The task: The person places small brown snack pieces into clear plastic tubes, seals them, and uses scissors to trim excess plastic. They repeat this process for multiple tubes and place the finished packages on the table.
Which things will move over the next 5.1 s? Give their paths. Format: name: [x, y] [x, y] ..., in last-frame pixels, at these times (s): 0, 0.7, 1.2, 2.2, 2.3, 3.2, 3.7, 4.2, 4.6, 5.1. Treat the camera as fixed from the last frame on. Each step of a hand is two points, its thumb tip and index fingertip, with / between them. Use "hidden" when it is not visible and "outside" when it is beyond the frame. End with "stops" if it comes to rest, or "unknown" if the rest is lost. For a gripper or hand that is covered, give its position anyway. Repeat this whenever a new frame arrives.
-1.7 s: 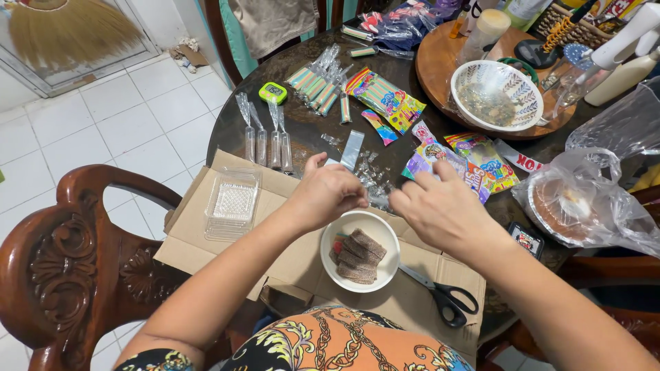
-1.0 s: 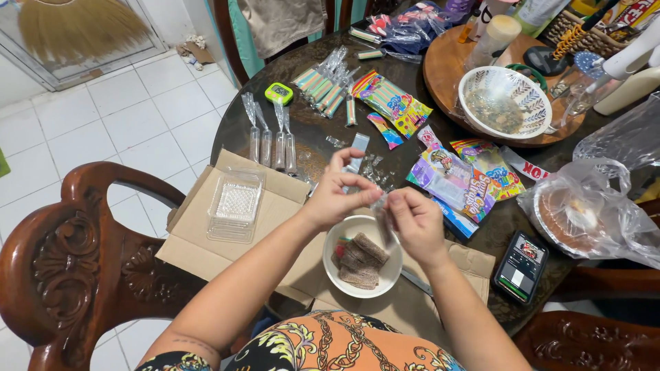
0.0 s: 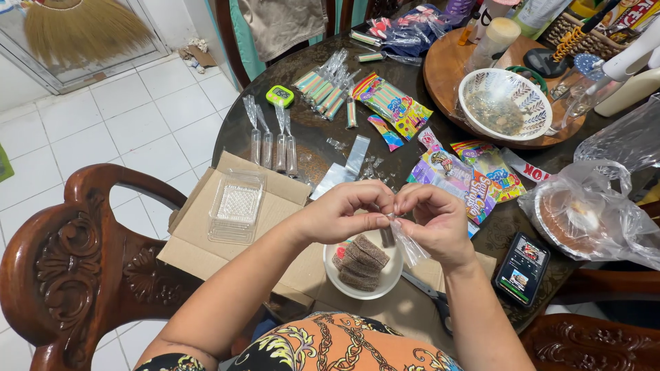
black-handled scissors: [431, 294] [431, 294] [431, 294] [431, 294] [431, 294] [431, 294] [443, 292] [448, 235] [409, 204] [410, 196]
brown snack in clear tube: [392, 233] [359, 234] [355, 248] [374, 235] [370, 230] [321, 220] [350, 201] [326, 212] [328, 206] [331, 212]
left hand: [386, 223]/[385, 218] [363, 205]/[367, 197] [364, 212]/[364, 207] [375, 212]/[376, 207] [371, 208]/[373, 204] [354, 182]/[365, 182] [355, 188]/[353, 188] [366, 176]/[362, 172] [363, 165]/[361, 160] [370, 177]/[367, 174]
right hand: [396, 225]/[406, 211] [373, 214]/[390, 215] [372, 215]/[378, 198] [397, 178]/[391, 181] [395, 175]/[390, 178] [437, 251]/[437, 230] [460, 325]/[466, 309] [448, 267]/[438, 264] [409, 228]/[398, 247] [401, 222]/[398, 237]

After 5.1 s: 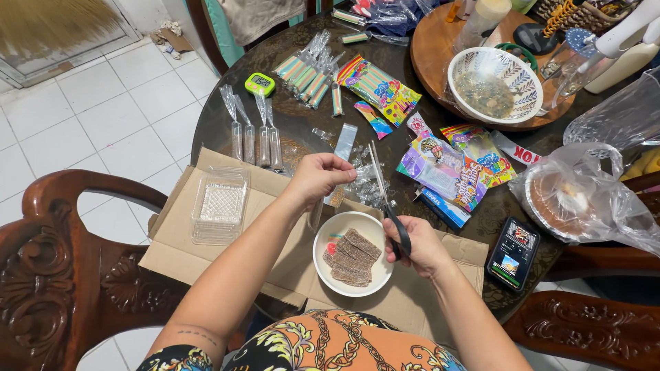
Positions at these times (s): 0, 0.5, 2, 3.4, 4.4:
brown snack in clear tube: [316, 213] [319, 210] [322, 214] [300, 111] [301, 117]
left hand: [353, 174]/[350, 171] [357, 170]/[353, 167] [362, 179]/[360, 174] [324, 126]/[327, 126] [266, 106]/[265, 103]
right hand: [387, 220]/[385, 234] [395, 225]/[389, 244] [386, 220]/[384, 240] [377, 237]/[384, 245] [374, 244]/[384, 249]

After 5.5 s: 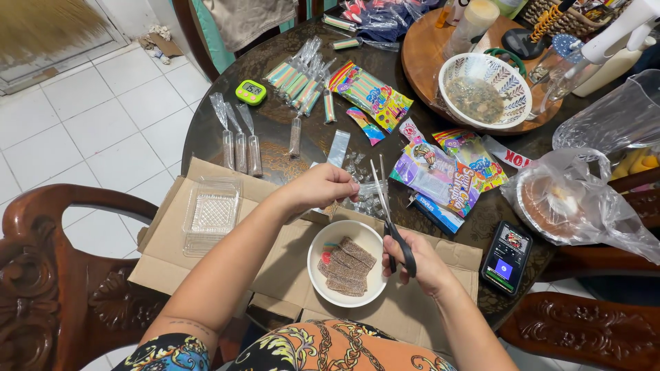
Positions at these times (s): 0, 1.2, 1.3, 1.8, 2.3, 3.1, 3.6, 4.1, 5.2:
black-handled scissors: [391, 227] [395, 229] [392, 230] [385, 225] [400, 226] [387, 231] [395, 230] [400, 237] [399, 241]
brown snack in clear tube: [301, 211] [301, 208] [302, 209] [303, 212] [292, 181] [279, 130] stops
brown snack in clear tube: [255, 156] [255, 156] [255, 156] [255, 156] [255, 156] [257, 157] [287, 177] [296, 210] [302, 215]
left hand: [357, 188]/[353, 201] [356, 162]/[356, 191] [351, 154]/[356, 190] [363, 186]/[358, 200] [319, 150]/[330, 146] [262, 136]/[248, 128] [327, 138]/[324, 150] [357, 174]/[360, 194] [355, 191]/[349, 210]
right hand: [386, 239]/[385, 250] [396, 239]/[392, 256] [393, 241]/[390, 257] [383, 236]/[384, 253] [393, 238]/[398, 253] [380, 245]/[386, 256] [391, 247]/[392, 255] [398, 259]/[396, 259] [400, 254]/[401, 268]

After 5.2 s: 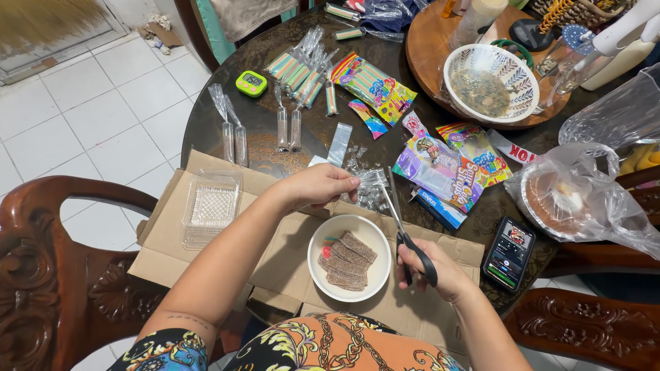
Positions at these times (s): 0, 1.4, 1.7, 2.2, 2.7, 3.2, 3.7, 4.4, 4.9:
black-handled scissors: [401, 234] [405, 229] [402, 230] [393, 226] [398, 223] [394, 223] [393, 222] [390, 229] [393, 232]
brown snack in clear tube: [304, 206] [286, 177] [268, 131] [271, 125] stops
brown snack in clear tube: [241, 145] [241, 145] [243, 144] [246, 142] [273, 140] [319, 188] [322, 205] [317, 206] [311, 211]
left hand: [358, 183]/[351, 202] [304, 147]/[311, 136] [276, 115]/[237, 80] [247, 111]/[234, 100] [271, 96]/[269, 89] [356, 165]/[352, 156] [360, 185]/[355, 177] [357, 181]/[351, 172] [354, 178]/[349, 170]
right hand: [401, 246]/[402, 261] [396, 242]/[404, 255] [396, 244]/[402, 256] [386, 238]/[393, 248] [393, 238]/[396, 245] [389, 240]/[388, 247] [386, 235]/[384, 247] [389, 238]/[384, 255] [389, 240]/[384, 259]

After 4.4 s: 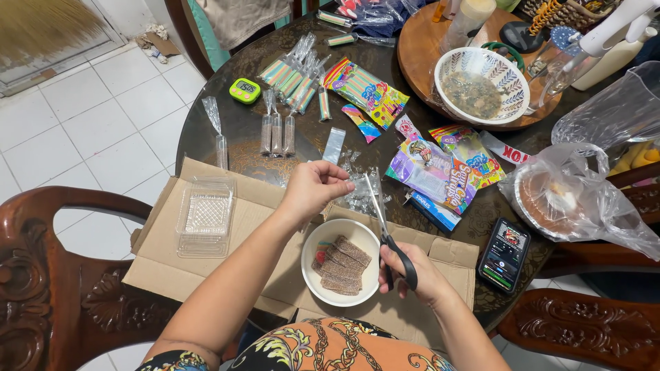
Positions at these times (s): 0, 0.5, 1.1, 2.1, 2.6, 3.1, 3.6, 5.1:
black-handled scissors: [386, 236] [389, 238] [388, 232] [390, 221] [391, 229] [393, 232] [397, 234] [406, 216]
brown snack in clear tube: [312, 214] [307, 219] [301, 215] [253, 130] stops
brown snack in clear tube: [222, 151] [222, 151] [222, 151] [222, 149] [272, 170] [309, 213] [309, 207] [232, 125]
left hand: [352, 188]/[346, 180] [349, 185]/[344, 177] [341, 177]/[337, 170] [223, 121]/[212, 123] [314, 131]/[317, 148] [361, 195]/[354, 213] [361, 189]/[356, 208] [235, 121]/[226, 112]
right hand: [385, 245]/[381, 262] [385, 247]/[381, 266] [378, 244]/[382, 259] [385, 244]/[387, 255] [385, 252]/[385, 256] [391, 244]/[388, 258] [387, 244]/[389, 259] [396, 242]/[418, 251]

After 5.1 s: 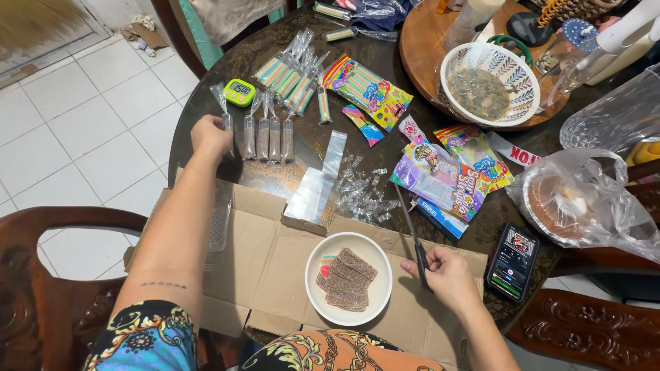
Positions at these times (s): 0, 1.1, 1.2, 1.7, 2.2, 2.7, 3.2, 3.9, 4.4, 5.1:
black-handled scissors: [418, 245] [430, 298] [431, 300] [438, 350] [438, 350] [438, 350] [438, 350] [438, 350] [438, 350] hidden
empty clear plastic sleeve: [309, 196] [309, 196] [316, 196] [333, 167] [327, 200] [321, 251] [278, 236] [287, 289] [288, 293] [291, 296]
left hand: [231, 133]/[222, 124] [336, 180]/[322, 159] [333, 178]/[324, 159] [333, 153]/[333, 125] [299, 157]/[271, 116] [329, 249]/[336, 225] [290, 228]/[270, 180] [314, 258]/[306, 214] [316, 261]/[310, 221] [318, 268]/[316, 231]
right hand: [405, 265]/[429, 274] [437, 320]/[452, 310] [435, 311]/[449, 300] [385, 241]/[395, 220] [347, 217]/[345, 217] [346, 230]/[337, 244] [365, 339]/[360, 322] [359, 305]/[366, 299] [353, 333]/[360, 329] [359, 335]/[358, 327]

